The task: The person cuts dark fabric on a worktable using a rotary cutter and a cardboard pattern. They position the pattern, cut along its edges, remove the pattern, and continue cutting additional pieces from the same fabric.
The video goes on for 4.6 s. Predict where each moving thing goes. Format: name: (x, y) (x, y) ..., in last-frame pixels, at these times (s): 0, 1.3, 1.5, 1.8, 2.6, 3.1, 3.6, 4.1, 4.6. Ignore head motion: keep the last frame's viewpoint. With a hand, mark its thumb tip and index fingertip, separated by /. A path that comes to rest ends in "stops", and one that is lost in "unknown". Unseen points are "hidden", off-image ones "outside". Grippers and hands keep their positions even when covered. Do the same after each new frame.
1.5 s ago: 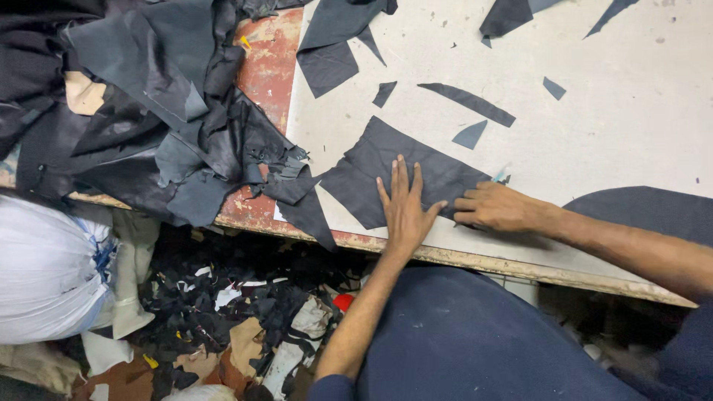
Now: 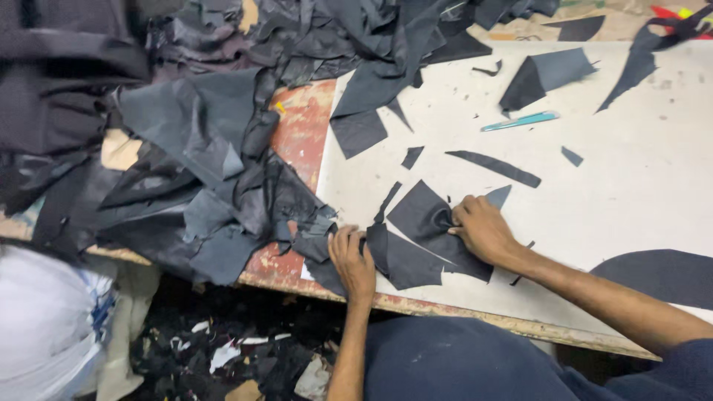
jagged dark fabric offcut: (401, 262) (388, 256) (379, 250) (397, 225) (387, 202) outside hidden hidden hidden
dark fabric piece with rounded tip: (657, 274) (657, 274) (657, 274) (657, 274) (657, 274) (638, 268) outside hidden hidden
small gray triangular scrap: (499, 196) (499, 196) (499, 196) (499, 196) (499, 196) (499, 196) (601, 219) hidden hidden
narrow curved fabric scrap: (496, 166) (496, 166) (496, 166) (496, 166) (496, 166) (496, 166) (496, 166) (496, 166) (467, 155)
left hand: (366, 244)/(361, 232) (344, 251)/(339, 246) (332, 239)/(327, 236) (387, 202)/(387, 190) (382, 213)/(383, 202) (650, 389)/(690, 395) (580, 226)/(583, 206) outside (420, 285)/(425, 276)

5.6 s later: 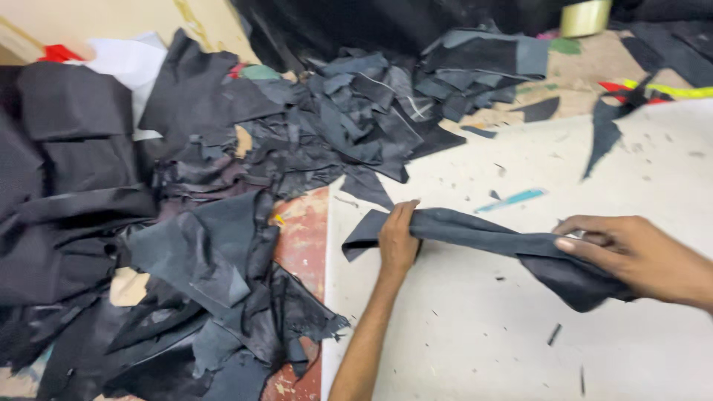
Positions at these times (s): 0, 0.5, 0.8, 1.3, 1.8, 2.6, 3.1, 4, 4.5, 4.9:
teal utility knife: (510, 200) (510, 200) (510, 200) (510, 200) (510, 200) (515, 228) (558, 340) (697, 351) (634, 348) outside
long dark fabric strip: (501, 242) (665, 389) (671, 349) (681, 349) (710, 361) (699, 357) (690, 360) (703, 361) (708, 360) outside
left hand: (408, 235)/(416, 202) (485, 383)/(475, 369) (492, 326)/(472, 313) (473, 321)/(466, 325) (481, 324)/(476, 331) (481, 327)/(474, 326) (484, 328)/(477, 324) (472, 328)/(467, 325) (484, 302)/(480, 298) (489, 270)/(484, 265)
right hand: (565, 254)/(563, 247) outside outside outside (509, 399)/(526, 331) (519, 227)/(517, 224) (525, 349)/(513, 339) (658, 350)/(634, 335) (641, 386)/(640, 357) outside

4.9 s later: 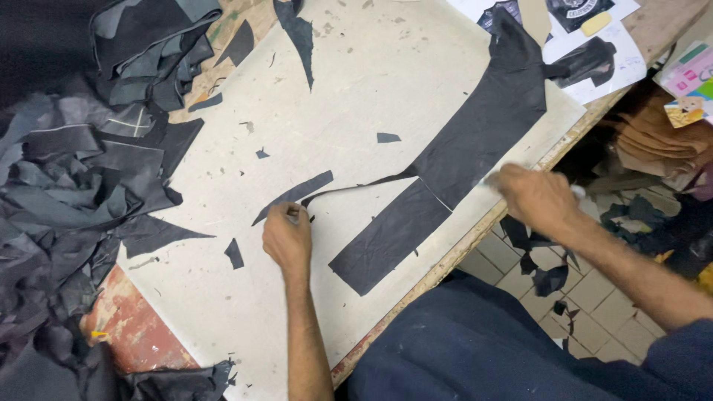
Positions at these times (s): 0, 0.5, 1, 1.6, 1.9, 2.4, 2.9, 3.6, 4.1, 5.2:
teal utility knife: (492, 182) (456, 142) (532, 72) (511, 104) (549, 130) (500, 131) (452, 196) outside (496, 100) (540, 129)
long dark fabric strip: (462, 150) (474, 128) (472, 136) (474, 134) (485, 99) (428, 115) (404, 118) (411, 114) (419, 130) (462, 169)
dark fabric rectangle: (390, 237) (390, 237) (390, 237) (390, 237) (390, 237) (390, 237) (413, 269) outside stops
dark fabric rectangle: hidden hidden hidden hidden (471, 161) (458, 165) (440, 229) outside stops
left hand: (300, 210)/(296, 209) (408, 173)/(400, 164) (401, 179)/(397, 181) (419, 148)/(413, 155) (393, 151)/(389, 159) (353, 172)/(346, 180) (394, 226)/(381, 225) (392, 114)/(384, 113) (398, 116)/(392, 120) (400, 187)/(370, 172)
right hand: (503, 187)/(490, 181) (437, 166)/(420, 169) (510, 107)/(486, 106) (522, 123)/(516, 111) (567, 143)/(558, 131) (494, 150)/(502, 129) (448, 221)/(433, 221) (449, 13)/outside (450, 111)/(432, 100) (530, 139)/(534, 131)

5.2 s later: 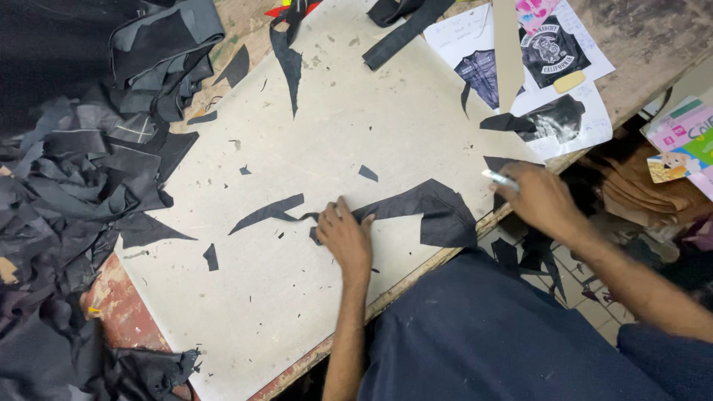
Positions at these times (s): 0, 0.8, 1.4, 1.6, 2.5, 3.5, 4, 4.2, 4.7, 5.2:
teal utility knife: (501, 180) (545, 198) (507, 131) (544, 77) hidden hidden hidden hidden hidden (505, 66)
long dark fabric strip: (429, 206) (333, 218) hidden hidden hidden hidden hidden hidden hidden hidden
irregular black fabric piece with thin tail: hidden hidden hidden hidden hidden (97, 146) (100, 146) (73, 91) (251, 86) (428, 101)
crumpled bunch of dark fabric scraps: (67, 173) (67, 173) (67, 173) (67, 173) (67, 173) (67, 173) (186, 243) (161, 240) (185, 221) (185, 221)
left hand: (370, 215)/(342, 199) (310, 199)/(303, 199) (543, 270)/(548, 241) (515, 286)/(516, 263) (226, 246)/(196, 237) (70, 371)/(63, 362) (232, 244)/(215, 218) (180, 257)/(173, 230) (282, 195)/(273, 172) (235, 135)/(246, 126)
right hand: (493, 187)/(502, 178) (537, 205)/(538, 192) (515, 135)/(505, 123) (544, 95)/(549, 68) (153, 153)/(132, 136) (244, 178)/(239, 193) (146, 173)/(129, 165) (56, 89)/(49, 78) (217, 58)/(202, 42) (493, 9)/outside

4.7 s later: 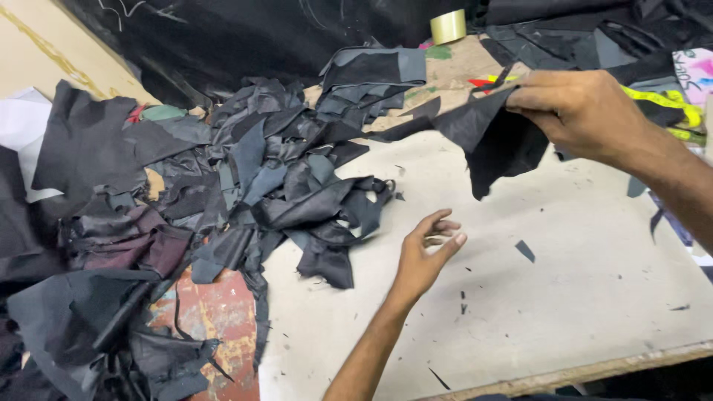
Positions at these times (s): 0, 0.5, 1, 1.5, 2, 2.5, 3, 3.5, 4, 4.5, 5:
teal utility knife: hidden (703, 215) (703, 215) (703, 215) (703, 215) (703, 215) (703, 215) (703, 215) (703, 215) (685, 199) (675, 188)
irregular black fabric piece with thin tail: (496, 139) (617, 215) (535, 224) (537, 261) (552, 262) (538, 263) (562, 272) (558, 263) (551, 260) (547, 264) (551, 257)
left hand: (459, 240)/(447, 215) (417, 169)/(421, 165) (356, 309)/(358, 299) (415, 331)/(363, 360) (528, 239)/(525, 211) (593, 295)/(559, 244) (530, 242)/(524, 210) (514, 231)/(511, 205) (513, 227)/(512, 201) (507, 225)/(505, 201) (615, 320)/(603, 272)
right hand: (514, 110)/(512, 94) outside (640, 256)/(600, 246) (616, 332)/(607, 317) (581, 318)/(573, 302) (626, 332)/(610, 290) (629, 301)/(614, 280) (546, 309)/(522, 258) (572, 315)/(552, 268) (681, 218)/(693, 204) (678, 200)/(690, 189)

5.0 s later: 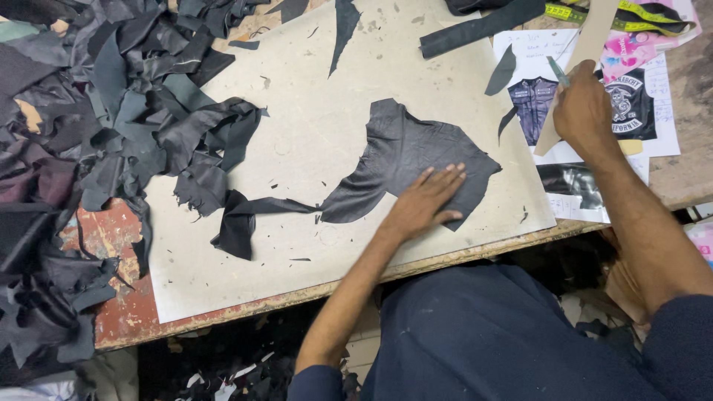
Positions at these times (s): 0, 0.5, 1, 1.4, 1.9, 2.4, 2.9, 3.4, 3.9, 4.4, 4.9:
teal utility knife: (559, 75) (486, 188) (427, 162) (411, 135) (412, 135) (424, 170) (441, 223) (448, 216) (441, 124) stops
irregular black fabric piece with thin tail: (423, 162) (432, 169) (430, 163) (443, 162) (449, 168) (447, 158) (445, 167) (446, 166) (440, 174) (441, 178) (443, 183)
left hand: (464, 218)/(465, 173) (415, 124)/(414, 99) (410, 110)/(398, 107) (415, 110)/(404, 108) (419, 107)/(407, 106) (419, 106)/(408, 104) (418, 107)/(407, 104) (417, 107)/(407, 104) (422, 118)/(419, 103) (434, 120)/(428, 115) (436, 120)/(429, 114)
right hand: (561, 89)/(576, 75) (485, 196)/(494, 196) (425, 172)/(437, 175) (416, 149)/(420, 150) (421, 146)/(425, 146) (427, 180)/(438, 184) (445, 236)/(456, 240) (455, 229)/(468, 233) (447, 133)/(459, 135) (453, 137)/(463, 138) (455, 139)/(459, 140)

